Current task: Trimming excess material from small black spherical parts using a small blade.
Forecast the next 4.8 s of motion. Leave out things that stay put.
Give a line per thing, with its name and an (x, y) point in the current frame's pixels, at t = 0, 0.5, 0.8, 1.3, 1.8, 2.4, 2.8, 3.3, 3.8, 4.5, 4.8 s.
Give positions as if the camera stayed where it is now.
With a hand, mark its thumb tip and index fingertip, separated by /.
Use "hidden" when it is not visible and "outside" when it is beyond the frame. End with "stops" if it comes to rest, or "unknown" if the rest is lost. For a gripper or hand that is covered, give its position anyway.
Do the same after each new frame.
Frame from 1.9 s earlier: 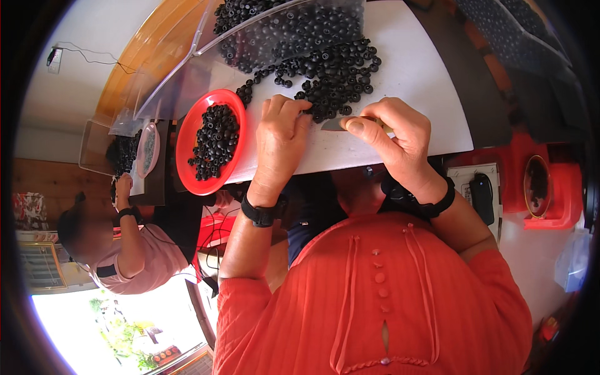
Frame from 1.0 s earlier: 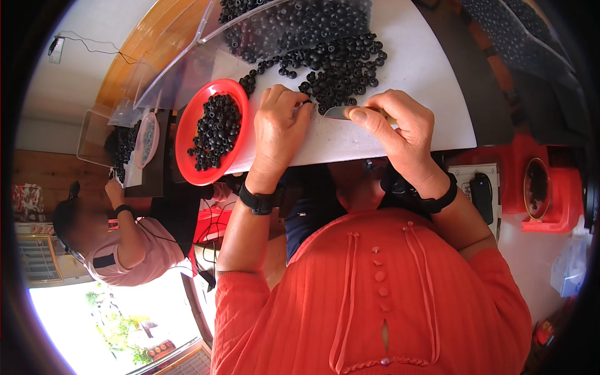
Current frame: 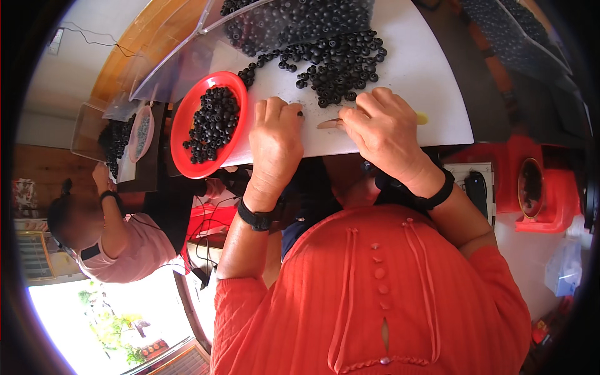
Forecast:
small knife with yellow handle: (336, 123) (346, 103) (333, 103) (331, 106) (330, 110) (330, 114) (330, 111) (329, 114) (346, 97) (347, 102) (343, 102)
small black bead: (300, 113) (308, 113) (310, 114) (313, 114) (312, 116) (313, 117) (313, 118) (310, 118) hidden hidden hidden
left hand: (295, 119)/(297, 110) (304, 119)/(309, 103) (306, 117)/(313, 102) (310, 118)/(317, 100) (309, 120)/(316, 101) (308, 120)/(316, 104) (310, 121)/(317, 103) (309, 121)/(316, 105) (208, 110)/(206, 97) (297, 117)/(305, 107) (305, 111)/(300, 104)
right hand: (347, 120)/(351, 120) (351, 102)/(363, 103) (339, 103)/(360, 111) (335, 107)/(364, 114) (334, 111)/(365, 117) (334, 114)/(364, 119) (334, 112)/(365, 116) (335, 113)/(363, 118) (356, 95)/(367, 102) (356, 102)/(367, 104) (354, 101)/(367, 105)

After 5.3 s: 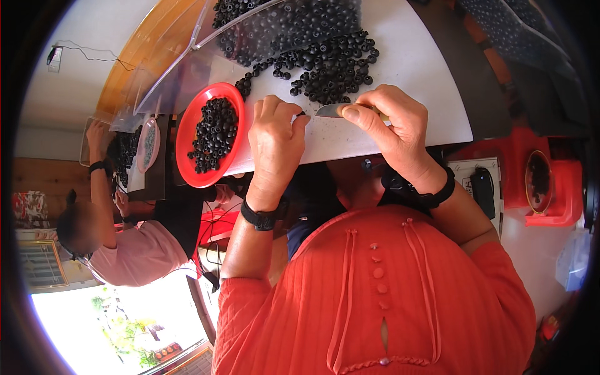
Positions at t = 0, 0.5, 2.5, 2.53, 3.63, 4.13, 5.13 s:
small knife with yellow handle: (335, 111) (329, 110) (326, 119) (326, 119) (338, 112) (352, 98) (331, 106)
left hand: (300, 120)/(297, 111) (297, 117)/(300, 106) (305, 126)/(314, 109) (305, 126)/(315, 109) (226, 122)/(226, 110) (322, 107)/(317, 96) (302, 125)/(303, 113)
right hand: (345, 109)/(360, 112) (339, 108)/(357, 113) (334, 116)/(356, 119) (334, 117)/(356, 119) (347, 108)/(360, 112) (362, 99)/(368, 99) (340, 105)/(356, 107)

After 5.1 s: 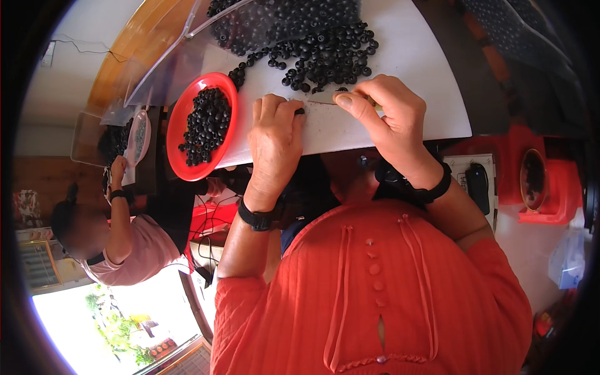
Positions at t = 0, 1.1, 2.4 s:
left hand: (298, 117)/(300, 105) (304, 116)/(312, 95) (207, 115)/(204, 101)

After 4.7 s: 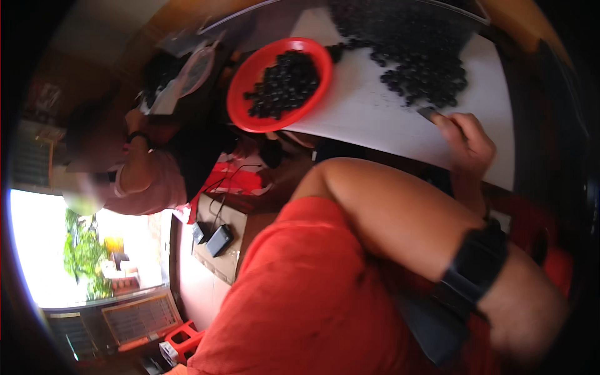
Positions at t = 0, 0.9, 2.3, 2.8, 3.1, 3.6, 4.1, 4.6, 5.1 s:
small knife with yellow handle: (430, 114) (427, 110) (408, 116) (409, 108) (406, 107) (404, 107) (433, 116) (419, 105) (421, 108)
small black bead: hidden hidden (380, 108) (378, 102) (375, 99) (377, 93) (379, 89) (384, 98) (391, 103)
right hand: (438, 119)/(443, 121) (436, 114)/(441, 119) (413, 119)/(426, 126) (417, 110)/(430, 119) (413, 108)/(428, 117) (410, 108)/(421, 114) (442, 124)/(444, 121) (426, 111)/(437, 117) (425, 110)/(438, 120)

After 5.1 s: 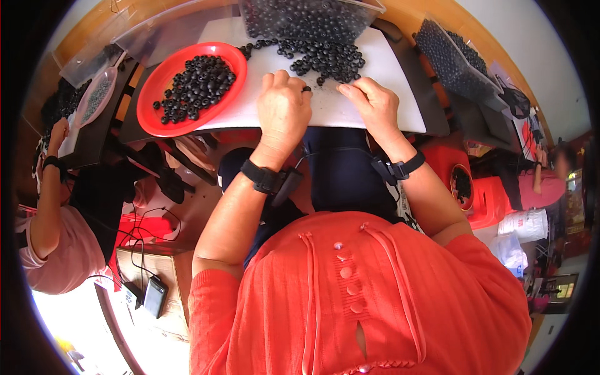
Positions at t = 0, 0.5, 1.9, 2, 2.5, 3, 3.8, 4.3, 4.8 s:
small knife with yellow handle: (336, 87) (335, 89) (333, 83) (333, 84) (330, 83) (328, 87) (329, 86) (335, 87) (366, 73)
small black bead: (307, 89) (307, 92) (322, 90) (320, 88) (316, 88) (311, 89) (313, 89) (299, 77) hidden
left hand: (305, 92)/(302, 88) (307, 97)/(303, 89) (316, 90)/(321, 82) (314, 88)/(319, 80) (309, 87)/(317, 77) (304, 88)/(315, 78) (306, 86)/(317, 77) (294, 77)/(303, 70) (309, 90)/(319, 78)
right hand: (341, 86)/(352, 94) (341, 89)/(351, 95) (340, 83)/(350, 96) (340, 83)/(350, 97) (336, 84)/(352, 98) (335, 87)/(352, 100) (336, 85)/(354, 99) (343, 87)/(354, 100) (375, 75)/(371, 84)

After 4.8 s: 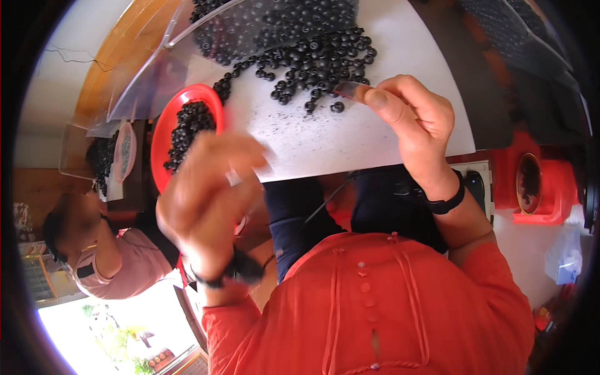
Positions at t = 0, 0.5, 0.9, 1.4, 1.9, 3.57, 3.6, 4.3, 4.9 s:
small knife with yellow handle: (353, 91) (343, 96) (356, 89) (353, 97) (344, 101) (309, 116) stops
small black bead: (310, 106) (310, 106) (310, 106) (305, 104) (284, 132) (289, 128) (290, 128) (289, 128) (277, 131)
left hand: (251, 174)/(256, 157) outside (285, 134)/(281, 124) (304, 114)/(297, 107) (279, 138)/(283, 122) (278, 130)/(290, 112) (279, 131)/(290, 113) (280, 128)/(292, 108) (268, 134)/(278, 111)
right hand: (365, 94)/(369, 101) (353, 99)/(363, 105) (371, 96)/(372, 100) (367, 97)/(371, 104) (357, 100)/(364, 105) (316, 113)/(344, 118) (316, 113)/(345, 118) (317, 117)/(345, 121) (318, 113)/(339, 119)

